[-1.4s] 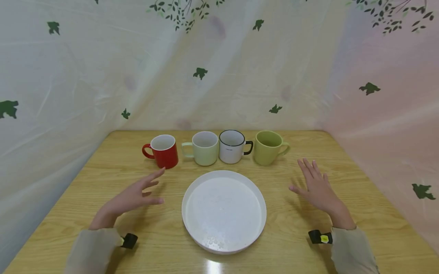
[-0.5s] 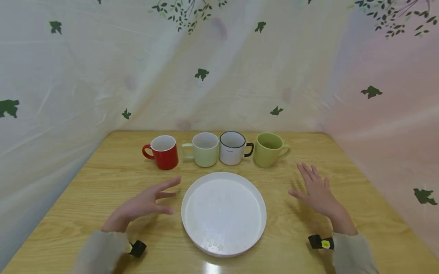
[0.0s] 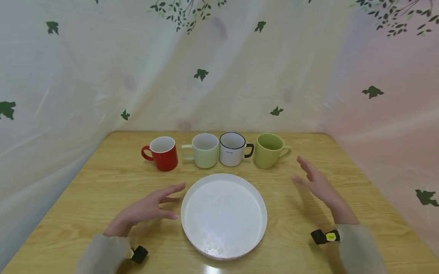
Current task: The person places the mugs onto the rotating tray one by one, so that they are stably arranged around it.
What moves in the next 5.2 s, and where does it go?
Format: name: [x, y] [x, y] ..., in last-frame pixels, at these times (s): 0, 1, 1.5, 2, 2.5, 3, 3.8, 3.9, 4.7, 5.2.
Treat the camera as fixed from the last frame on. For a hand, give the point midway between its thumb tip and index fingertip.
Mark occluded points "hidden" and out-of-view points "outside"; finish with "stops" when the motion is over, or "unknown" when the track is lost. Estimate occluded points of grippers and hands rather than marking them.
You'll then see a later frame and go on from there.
olive green mug: [268, 151] [268, 151] [267, 151] [268, 151] [267, 151] [268, 151] [270, 152] [271, 152] [270, 154] [255, 158]
right hand: [296, 165] [283, 148] [282, 150] [282, 149] [283, 148] [283, 149] [286, 152] [287, 153] [289, 155] [275, 158]

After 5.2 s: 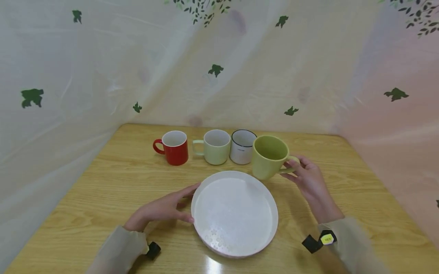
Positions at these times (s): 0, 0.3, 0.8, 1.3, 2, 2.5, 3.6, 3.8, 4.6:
olive green mug: [269, 158] [256, 160] [239, 167] [232, 174] stops
right hand: [289, 158] [276, 161] [260, 164] [252, 169] [250, 172] [252, 165] [270, 145] [269, 145] [259, 145]

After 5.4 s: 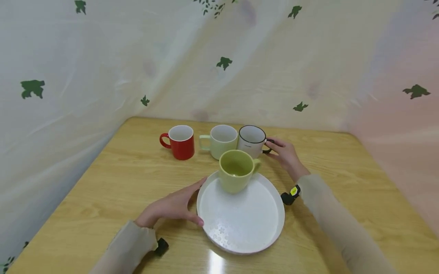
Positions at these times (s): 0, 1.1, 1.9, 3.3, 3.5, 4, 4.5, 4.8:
olive green mug: [236, 171] [236, 171] [236, 171] [231, 172] [229, 172] [224, 175] [219, 179] [216, 183]
white mug with black rim and handle: [251, 142] [268, 144] [287, 160] [272, 166] [268, 164] [257, 163] [249, 162] [243, 162]
right hand: [266, 140] [286, 143] [308, 160] [295, 165] [291, 164] [279, 161] [270, 160] [265, 160]

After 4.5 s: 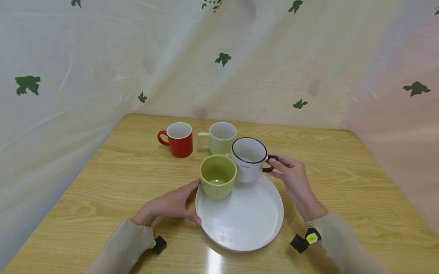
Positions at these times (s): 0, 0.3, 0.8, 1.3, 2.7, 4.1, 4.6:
white mug with black rim and handle: [248, 160] [242, 159] [244, 164] [245, 171] stops
right hand: [270, 157] [264, 157] [265, 161] [265, 167] [263, 165] [268, 184] [268, 189]

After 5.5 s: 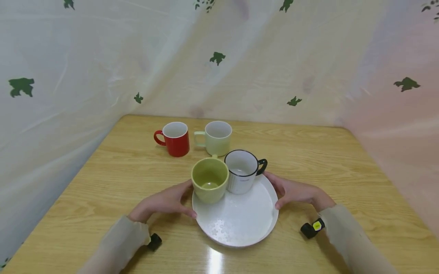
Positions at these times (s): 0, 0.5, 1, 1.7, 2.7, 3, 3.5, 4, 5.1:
olive green mug: [210, 180] [211, 178] [213, 175] [215, 173] stops
white mug with black rim and handle: [241, 171] [244, 172] [246, 172] [249, 174] stops
left hand: [202, 194] [200, 193] [198, 189] [176, 152] [158, 131] [161, 131] [164, 132] [165, 133] [164, 138]
right hand: [265, 187] [266, 190] [267, 193] [268, 199] [268, 201] [269, 201] [269, 201] [269, 202] [278, 182]

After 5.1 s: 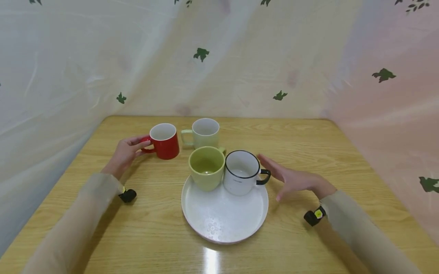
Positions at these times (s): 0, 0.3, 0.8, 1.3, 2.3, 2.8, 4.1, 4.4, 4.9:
olive green mug: [206, 168] [206, 168] [206, 168] [210, 166] [219, 163] [222, 163] stops
white mug with black rim and handle: [241, 172] [241, 172] [241, 172] [245, 175] [250, 181] [251, 183] stops
right hand: [267, 176] [258, 181] [257, 185] [258, 188] [259, 197] [259, 200] [262, 195] stops

